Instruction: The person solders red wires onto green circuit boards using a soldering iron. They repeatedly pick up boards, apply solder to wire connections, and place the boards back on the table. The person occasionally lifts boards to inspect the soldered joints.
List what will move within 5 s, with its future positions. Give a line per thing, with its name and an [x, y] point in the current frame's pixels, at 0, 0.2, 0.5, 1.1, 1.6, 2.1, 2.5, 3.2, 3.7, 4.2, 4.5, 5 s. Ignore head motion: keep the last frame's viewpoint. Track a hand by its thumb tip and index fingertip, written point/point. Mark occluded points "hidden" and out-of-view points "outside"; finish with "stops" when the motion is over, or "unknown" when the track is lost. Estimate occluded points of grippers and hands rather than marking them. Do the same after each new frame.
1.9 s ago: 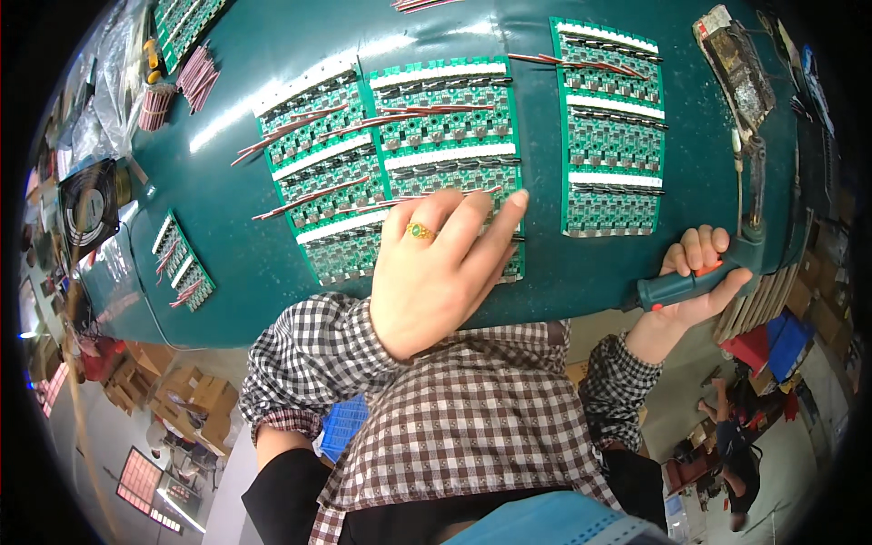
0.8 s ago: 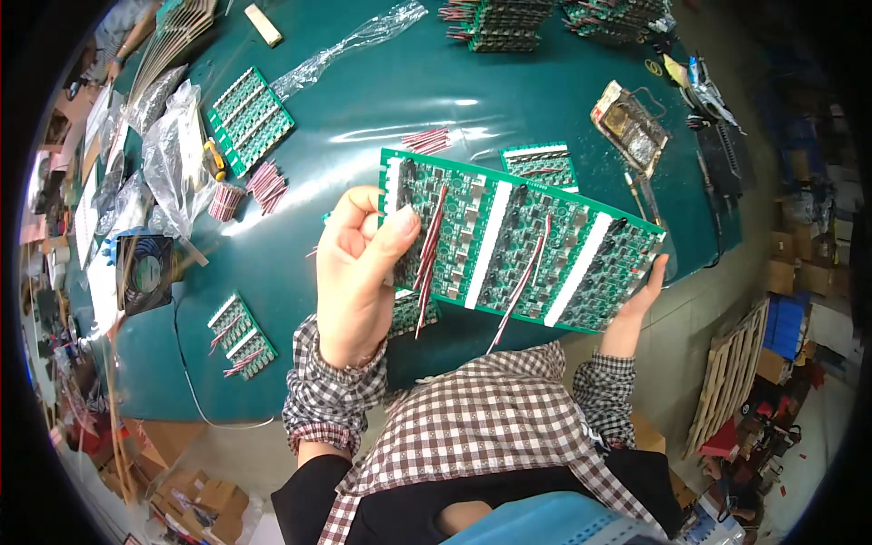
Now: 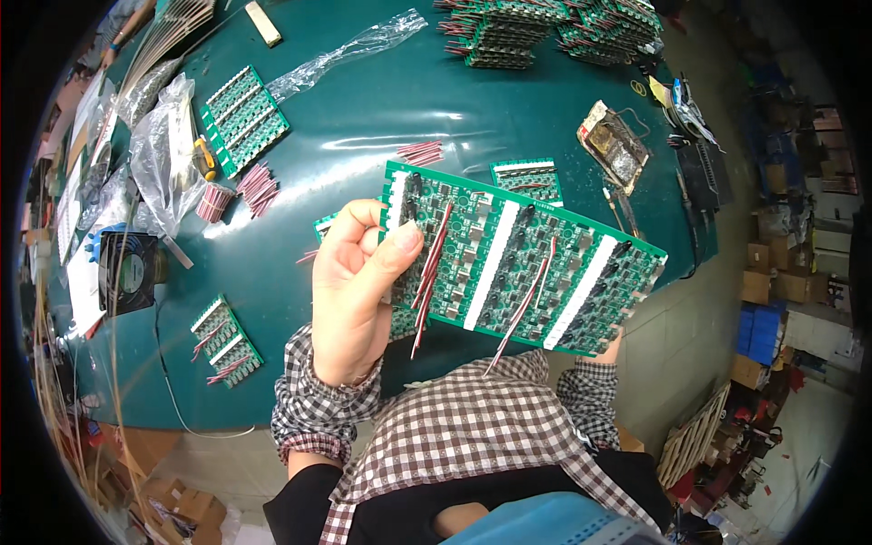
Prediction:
green soldering gun with orange trigger: [625, 214] [624, 214] [625, 215] [627, 217] [628, 218] [635, 237] [633, 238] [635, 242] [637, 261] [643, 261] stops
green circuit board with two rows of red wires: [515, 266] [514, 266] [514, 266] [514, 265] [513, 264] [511, 262] [508, 262] [505, 259] [440, 269] [438, 259] [448, 254] [448, 255]

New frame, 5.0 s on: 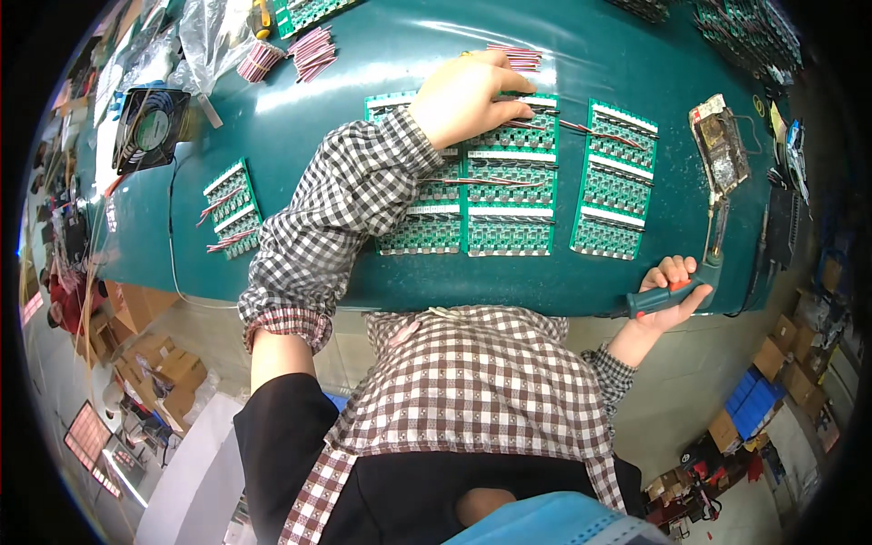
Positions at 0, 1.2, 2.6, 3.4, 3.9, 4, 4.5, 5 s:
green soldering gun with orange trigger: [707, 277] [708, 270] [681, 240] [686, 245] [697, 238] [699, 233] [688, 218] [680, 220]
green circuit board with one row of red wires: [616, 180] [616, 180] [588, 178] stops
left hand: [526, 110]/[530, 86] [553, 92]/[555, 73] [576, 93]/[551, 84] [565, 106]/[565, 93] [510, 129]/[497, 96] [432, 134]/[397, 100] [412, 142]/[374, 110] [428, 132]/[393, 91]
right hand: [710, 293]/[692, 269] [711, 284]/[691, 263] [681, 255]/[654, 236] [692, 246]/[666, 228] [697, 235]/[671, 216] [695, 226]/[674, 210] [682, 228]/[662, 212] [671, 229]/[654, 214]

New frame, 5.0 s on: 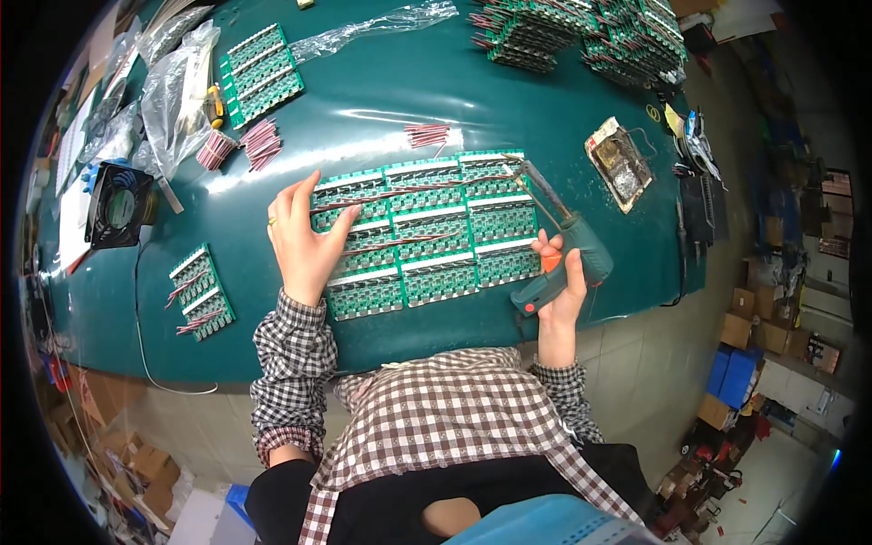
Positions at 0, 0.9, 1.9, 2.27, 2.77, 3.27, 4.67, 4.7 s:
green soldering gun with orange trigger: [582, 240] [582, 246] [609, 276] [628, 268] [836, 343] [841, 353] [649, 247] [649, 248]
left hand: [351, 209]/[318, 174] [479, 304]/[490, 246] [514, 189]/[520, 192] [494, 190]/[505, 182] [483, 237]/[484, 228] [407, 206]/[404, 191] [436, 245]/[448, 230] [435, 247]/[447, 232]
right hand: [575, 250]/[558, 241] [579, 257]/[560, 246] [604, 298]/[573, 278] [622, 286]/[595, 266] [835, 332]/[831, 306] unknown

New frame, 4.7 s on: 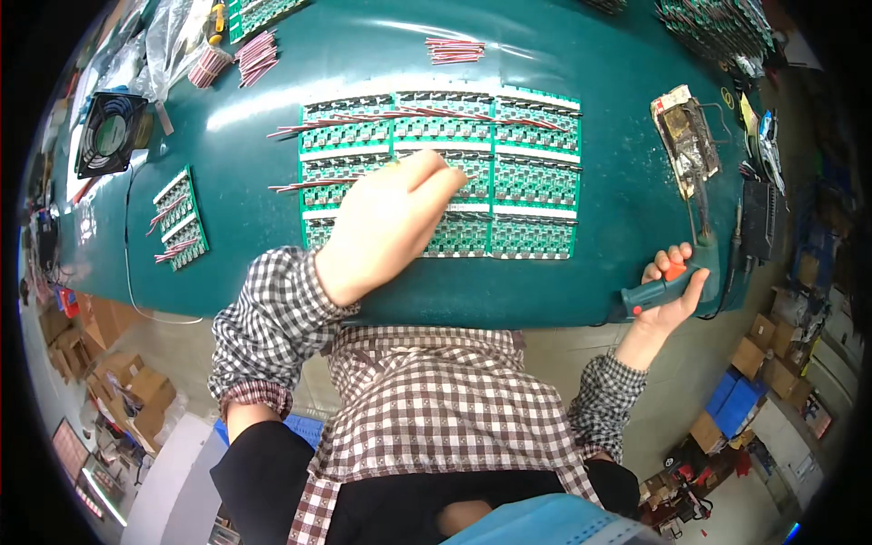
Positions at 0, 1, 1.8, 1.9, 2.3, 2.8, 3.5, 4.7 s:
green soldering gun with orange trigger: [704, 259] [693, 281] [691, 275] [692, 275] [694, 274] [694, 278] stops
left hand: [439, 194]/[457, 177] [468, 217]/[492, 189] [475, 219]/[499, 188] [471, 221]/[501, 188] [470, 234]/[508, 194] [464, 229]/[506, 192] [462, 227]/[511, 193] [466, 221]/[500, 188]
right hand: [708, 275]/[685, 253] [693, 303]/[665, 276] [696, 295]/[667, 272] [696, 295]/[667, 271] [697, 296]/[668, 272] [699, 300]/[669, 274] [699, 304]/[670, 275] [705, 302]/[675, 278]

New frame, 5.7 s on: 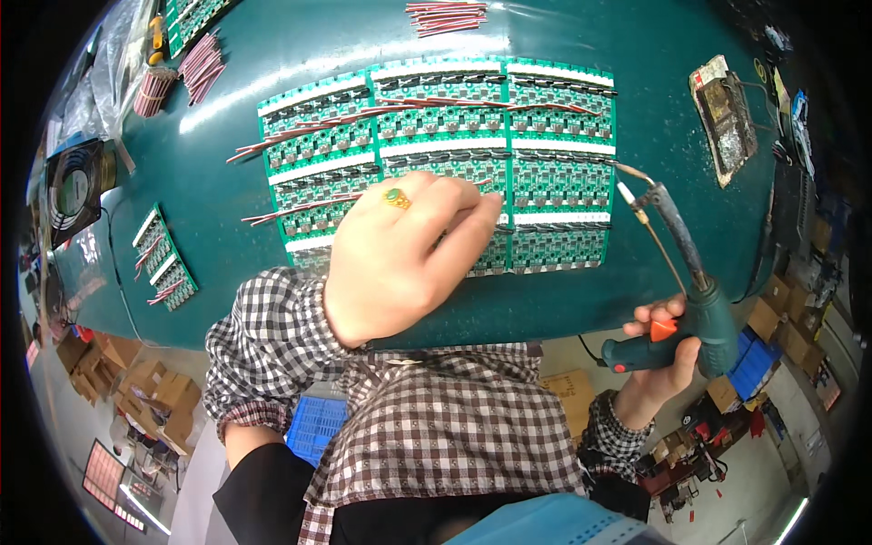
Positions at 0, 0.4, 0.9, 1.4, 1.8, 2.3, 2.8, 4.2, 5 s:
green soldering gun with orange trigger: [708, 316] [700, 319] [696, 317] [671, 295] [661, 286] [654, 298] [703, 302] [665, 311] [659, 310]
short thin red wire: hidden hidden hidden hidden [568, 299] [548, 294] [460, 187] [493, 179] [498, 178]
left hand: [452, 226]/[489, 196] [478, 220]/[499, 189] [456, 222]/[490, 189] [521, 330]/[564, 306] [525, 329]/[567, 307] [542, 302]/[543, 291] [464, 189]/[461, 178] [492, 181]/[484, 178] [492, 180]/[488, 175]
right hand: [696, 346]/[672, 300] [684, 350]/[663, 302] [679, 346]/[661, 299] [606, 322]/[628, 273] [584, 295]/[613, 261] [581, 294]/[608, 264] [690, 338]/[672, 265] [643, 340]/[633, 291] [632, 340]/[624, 298]

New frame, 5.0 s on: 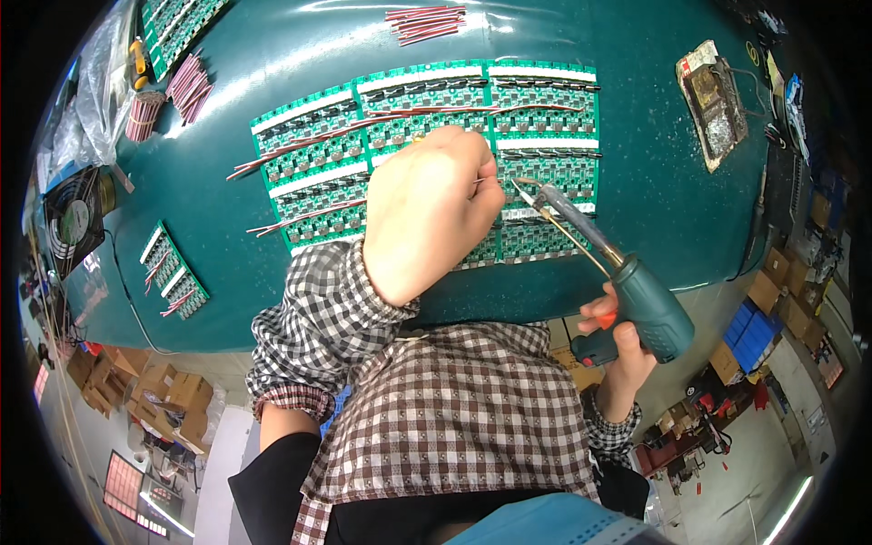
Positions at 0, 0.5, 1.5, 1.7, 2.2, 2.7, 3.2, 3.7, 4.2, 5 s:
green soldering gun with orange trigger: [646, 297] [749, 300] [760, 261] [756, 260] [749, 338] [723, 339] [673, 311] [657, 297] [670, 316] [621, 364]
left hand: [481, 180]/[477, 177] [482, 182]/[478, 181] [473, 184]/[468, 179] [473, 186]/[469, 179] [472, 182]/[467, 176] [480, 179]/[473, 176] [479, 177]/[475, 174] [474, 175]/[475, 174] [506, 232]/[519, 213] [499, 290]/[513, 279]
right hand: [620, 326]/[612, 284] [725, 289]/[726, 273] [746, 255]/[746, 243] [738, 255]/[743, 244] [742, 347]/[729, 315] [716, 354]/[698, 313] [646, 332]/[644, 290] [629, 321]/[627, 282] [663, 344]/[634, 299] [598, 387]/[588, 333]

